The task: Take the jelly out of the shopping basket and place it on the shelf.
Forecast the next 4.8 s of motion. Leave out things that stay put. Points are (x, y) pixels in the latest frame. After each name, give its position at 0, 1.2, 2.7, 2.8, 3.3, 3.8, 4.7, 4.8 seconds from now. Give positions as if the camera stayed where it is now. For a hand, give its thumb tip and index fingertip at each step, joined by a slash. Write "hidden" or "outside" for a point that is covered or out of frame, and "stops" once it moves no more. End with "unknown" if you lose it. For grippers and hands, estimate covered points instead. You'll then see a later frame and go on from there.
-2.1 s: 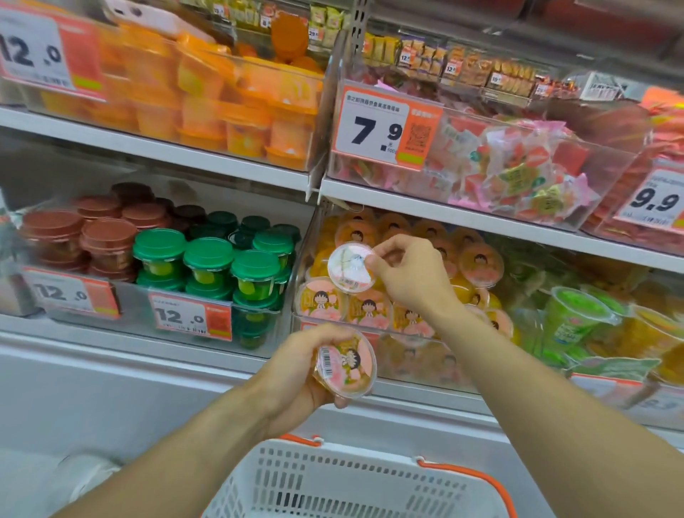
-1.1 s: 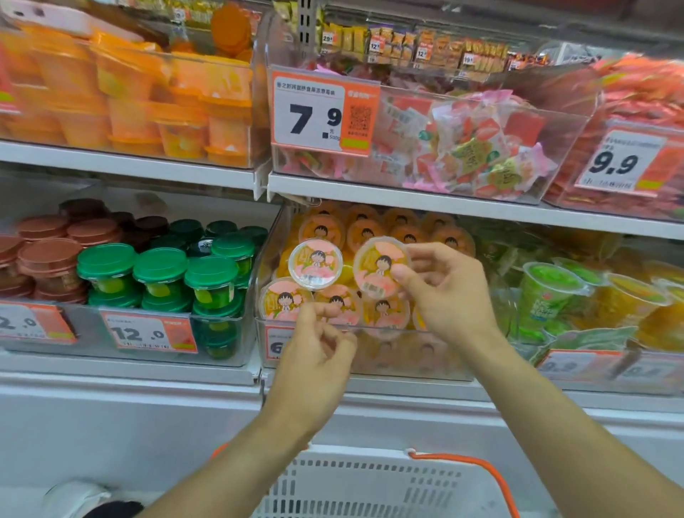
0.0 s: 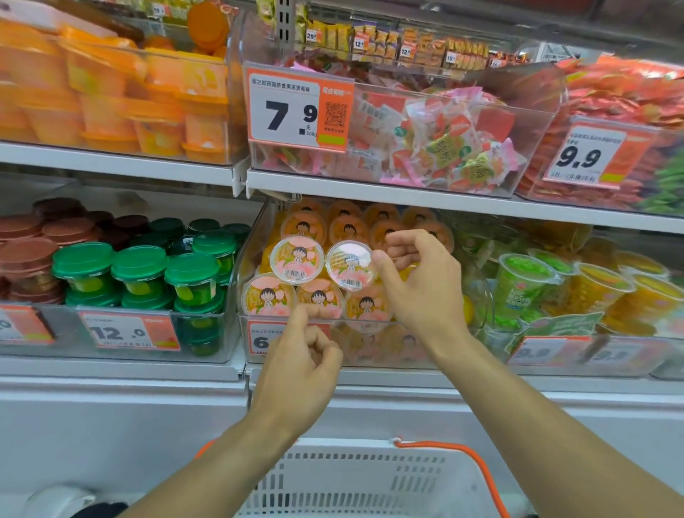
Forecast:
pink-lidded jelly cup: hidden outside (404, 261) (400, 271) (405, 265) (402, 268) stops
pink-lidded jelly cup: hidden outside (387, 391) (387, 386) (389, 380) (370, 366) (430, 350) (437, 332)
left hand: (332, 341)/(339, 316) outside (388, 339)/(395, 371) (387, 335)/(397, 367) (390, 330)/(389, 346) (391, 324)/(354, 267) (431, 341)/(413, 313) (447, 328)/(428, 299)
right hand: (375, 249)/(386, 239) outside (412, 260)/(420, 255) (411, 260)/(420, 259) (424, 263)/(423, 256) (410, 266)/(419, 250) (436, 350)/(438, 327) (446, 340)/(449, 317)

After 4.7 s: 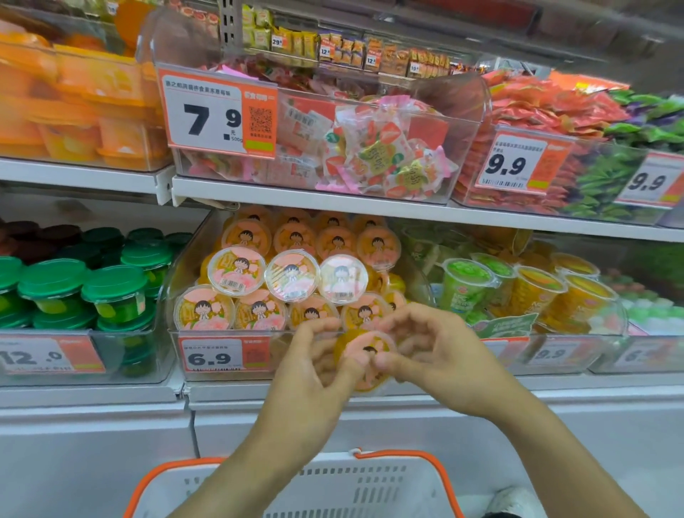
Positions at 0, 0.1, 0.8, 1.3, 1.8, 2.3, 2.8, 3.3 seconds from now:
pink-lidded jelly cup: (366, 359) (371, 341) (386, 273) stops
left hand: (366, 351)/(349, 322) (377, 337)/(362, 307) (334, 323)/(316, 268) (311, 318)/(294, 268) (305, 317)/(270, 266) (301, 319)/(269, 269) (327, 322)/(314, 272) (331, 361)/(337, 317)
right hand: (371, 359)/(374, 335) (381, 348)/(384, 324) (392, 268)/(399, 259) (364, 269)/(384, 247) (360, 267)/(381, 240) (306, 323)/(320, 277) (334, 312)/(358, 265) (338, 343)/(338, 301)

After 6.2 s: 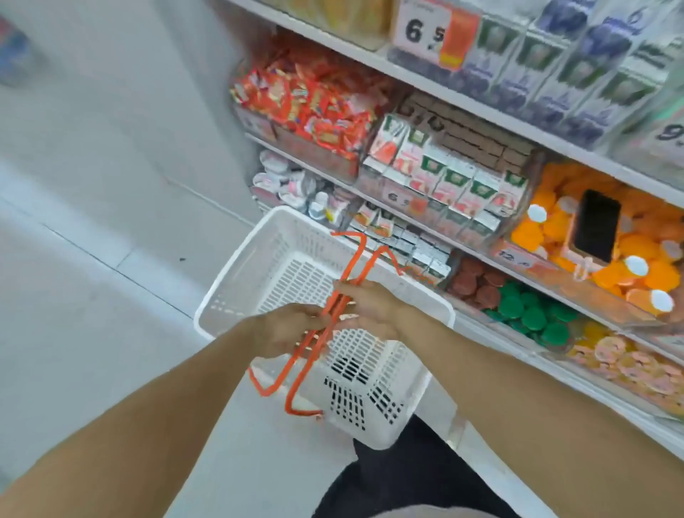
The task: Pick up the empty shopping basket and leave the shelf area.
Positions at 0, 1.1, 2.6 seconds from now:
white shopping basket with orange handles: (321, 324) outside (36, 24)
left hand: (330, 320)/(332, 325) outside (66, 12)/(71, 17)
right hand: (332, 286)/(334, 295) outside (11, 74)/(21, 83)

